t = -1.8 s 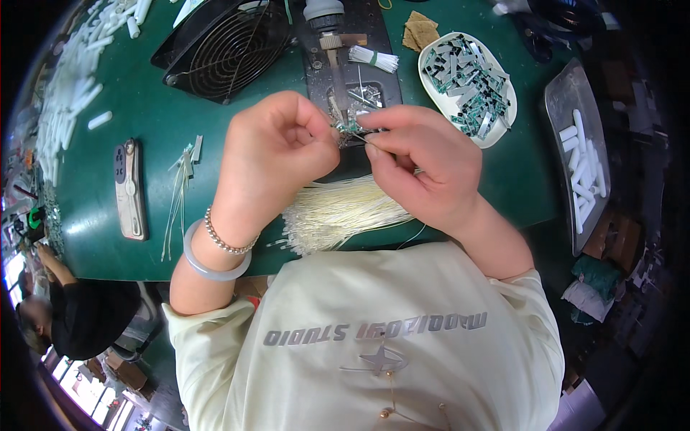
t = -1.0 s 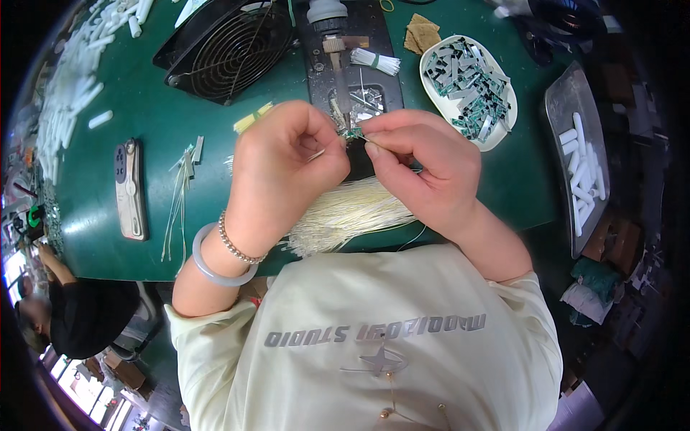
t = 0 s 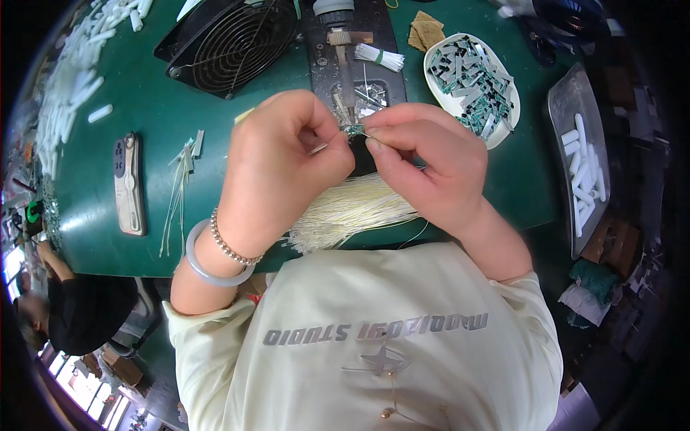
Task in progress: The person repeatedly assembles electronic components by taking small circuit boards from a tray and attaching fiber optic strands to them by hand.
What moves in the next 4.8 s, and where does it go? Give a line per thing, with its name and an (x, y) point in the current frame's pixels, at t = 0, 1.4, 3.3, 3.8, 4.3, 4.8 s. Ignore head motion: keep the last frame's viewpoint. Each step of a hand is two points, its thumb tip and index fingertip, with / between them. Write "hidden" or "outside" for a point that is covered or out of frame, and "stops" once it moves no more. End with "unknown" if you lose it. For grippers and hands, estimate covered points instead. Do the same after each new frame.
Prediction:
small green circuit board: (354, 129) (335, 189) (349, 138) (350, 130) stops
thin silver solder wire: (367, 135) (373, 194) (366, 143) (364, 134) stops
pale yellow strand: (318, 149) (315, 185) hidden hidden hidden hidden
short white strand: hidden (268, 184) (311, 155) (317, 137) stops
left hand: (328, 145)/(322, 143) (249, 182)/(244, 177) (338, 151)/(327, 144) (337, 136)/(326, 132) stops
right hand: (377, 146)/(377, 135) (368, 195)/(358, 183) (375, 156)/(383, 145) (371, 147)/(378, 141) stops

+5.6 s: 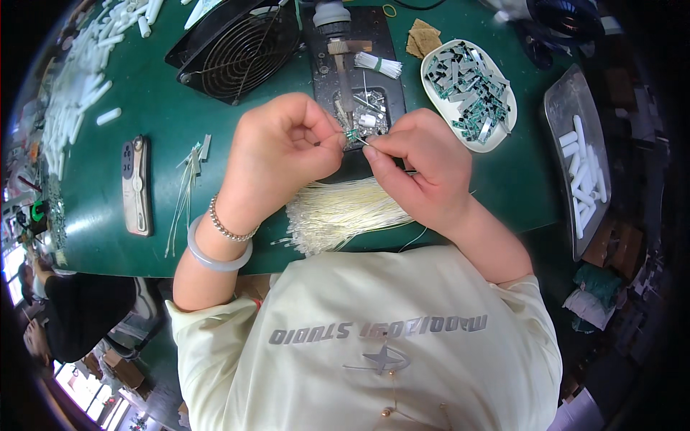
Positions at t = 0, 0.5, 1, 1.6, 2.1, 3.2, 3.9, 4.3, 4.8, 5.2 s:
small green circuit board: (351, 136) (351, 130) (350, 131) (347, 138) (132, 183) hidden hidden hidden hidden hidden
thin silver solder wire: (363, 141) (362, 135) (362, 136) (381, 127) hidden hidden hidden hidden hidden hidden
left hand: (338, 146)/(328, 139) (338, 137)/(324, 132) (335, 140)/(324, 135) (335, 150)/(322, 144) (127, 186)/(115, 195) (255, 175)/(248, 166) (247, 185)/(240, 177) (251, 173)/(243, 171) (247, 175)/(244, 173) (238, 172)/(233, 169)
right hand: (370, 153)/(375, 145) (370, 147)/(374, 138) (370, 149)/(375, 140) (386, 138)/(392, 131) (487, 90)/(485, 78) (467, 95)/(464, 85) (465, 92)/(465, 84) (452, 107)/(451, 96) (453, 100)/(456, 92) (456, 107)/(446, 84)

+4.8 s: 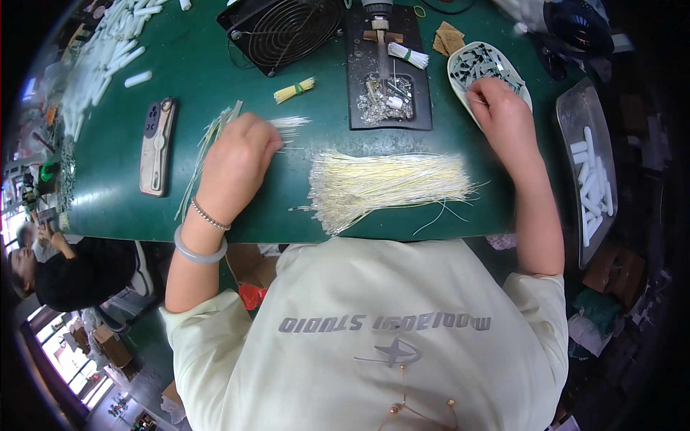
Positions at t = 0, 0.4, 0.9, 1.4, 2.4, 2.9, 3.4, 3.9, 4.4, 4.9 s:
small green circuit board: hidden (474, 94) (437, 129) (394, 140) (389, 147) (389, 138) (390, 130) (389, 129) (389, 122) (391, 115)
thin silver solder wire: hidden hidden hidden (422, 139) (414, 142) (412, 135) (409, 127) (406, 125) (417, 105) (396, 119)
short white strand: hidden hidden hidden (352, 156) (352, 153) (356, 149) (359, 146) (364, 146) (354, 132) hidden
left hand: (272, 145)/(270, 141) (265, 139)/(262, 134) (313, 161)/(313, 155) (374, 162)/(374, 153) (375, 155)/(373, 148) (376, 145)/(373, 137) (378, 147)/(372, 137) (379, 145)/(372, 138) (374, 133)/(368, 126) (376, 127)/(367, 118)
right hand: (473, 98)/(476, 91) (475, 103)/(468, 82) (441, 141)/(434, 112) (407, 144)/(414, 139) (403, 152)/(401, 141) (405, 137)/(395, 122) (403, 135)/(396, 122) (398, 137)/(394, 118) (426, 115)/(427, 115) (409, 129)/(413, 120)

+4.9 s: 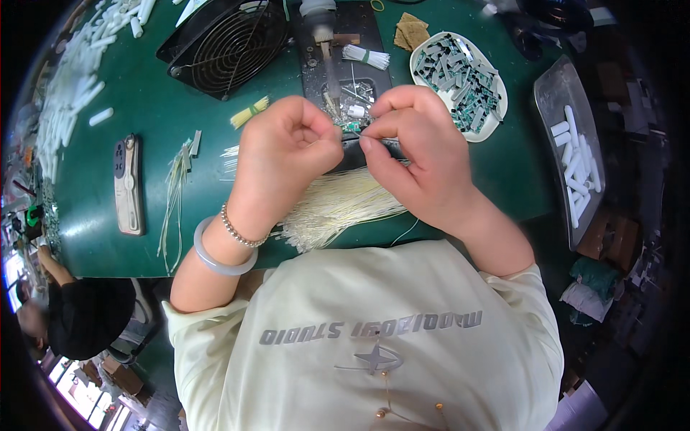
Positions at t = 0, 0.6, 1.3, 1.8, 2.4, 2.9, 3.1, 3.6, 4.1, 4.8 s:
small green circuit board: (351, 127) (348, 116) (346, 111) (344, 118) (347, 160) (351, 199) (365, 230) (441, 185) (412, 164) (414, 171)
thin silver solder wire: (355, 135) (354, 128) (351, 125) (357, 120) hidden hidden hidden hidden hidden hidden
left hand: (337, 142)/(327, 134) (330, 128)/(322, 121) (328, 125)/(320, 119) (328, 135)/(318, 129) (299, 186)/(292, 186) (342, 207)/(330, 204) (348, 222)/(341, 222) (286, 222)/(280, 213) (320, 215)/(317, 211) (307, 206)/(306, 197)
right hand: (371, 143)/(373, 134) (367, 138)/(366, 126) (365, 133)/(361, 123) (368, 129)/(372, 120) (404, 132)/(397, 118) (374, 225)/(365, 208) (384, 246)/(381, 239) (451, 205)/(455, 185) (429, 177)/(427, 159) (435, 172)/(432, 166)

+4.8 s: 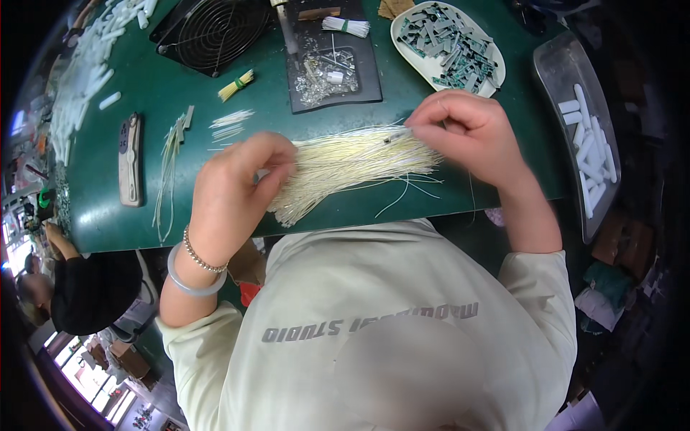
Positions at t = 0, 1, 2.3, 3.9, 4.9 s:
small green circuit board: (398, 136) (336, 180) (339, 154) (327, 122) (317, 89)
thin silver solder wire: hidden hidden (371, 120) (338, 92) (324, 92)
pale yellow strand: hidden (328, 154) (349, 170) (321, 145) hidden
left hand: (286, 172)/(284, 162) (323, 173)/(315, 162) (315, 136)/(315, 132) (313, 135)/(308, 131) (305, 98)/(299, 98)
right hand: (421, 136)/(418, 129) (357, 178)/(354, 169) (336, 131)/(338, 121) (336, 121)/(327, 115) (343, 100)/(340, 93)

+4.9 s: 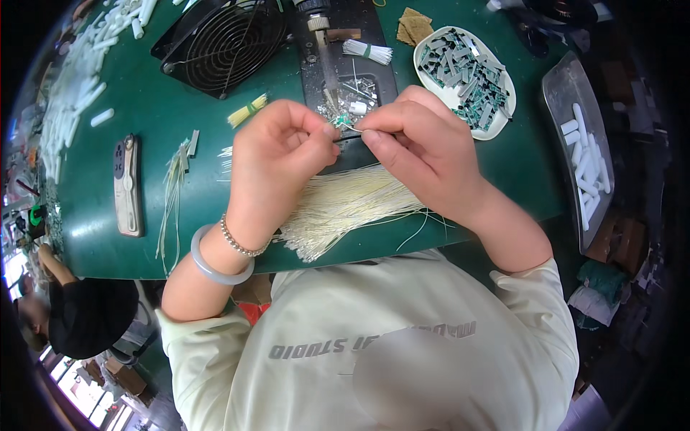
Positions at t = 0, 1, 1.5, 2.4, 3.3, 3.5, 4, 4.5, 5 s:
small green circuit board: (342, 122) (345, 107) (346, 105) (345, 117) (348, 111) (346, 117) (356, 156) (339, 169) (340, 165)
thin silver solder wire: (355, 129) (353, 121) (352, 119) (356, 124) (356, 118) (361, 121) (398, 171) (395, 181) (393, 178)
pale yellow strand: hidden hidden hidden hidden (307, 135) (310, 139) (325, 171) (324, 179) (328, 177)
left hand: (330, 132)/(323, 131) (327, 122)/(324, 115) (323, 120)/(322, 113) (336, 127)/(322, 126) (335, 123)/(321, 120) (334, 131)/(320, 127) (336, 168)/(331, 164) (234, 185)/(230, 180) (232, 185)/(228, 181)
right hand: (375, 140)/(372, 132) (369, 130)/(368, 119) (367, 125)/(368, 117) (368, 131)/(366, 121) (367, 123)/(367, 116) (373, 133)/(371, 119) (374, 164)/(360, 146) (370, 173)/(358, 156) (372, 173)/(360, 155)

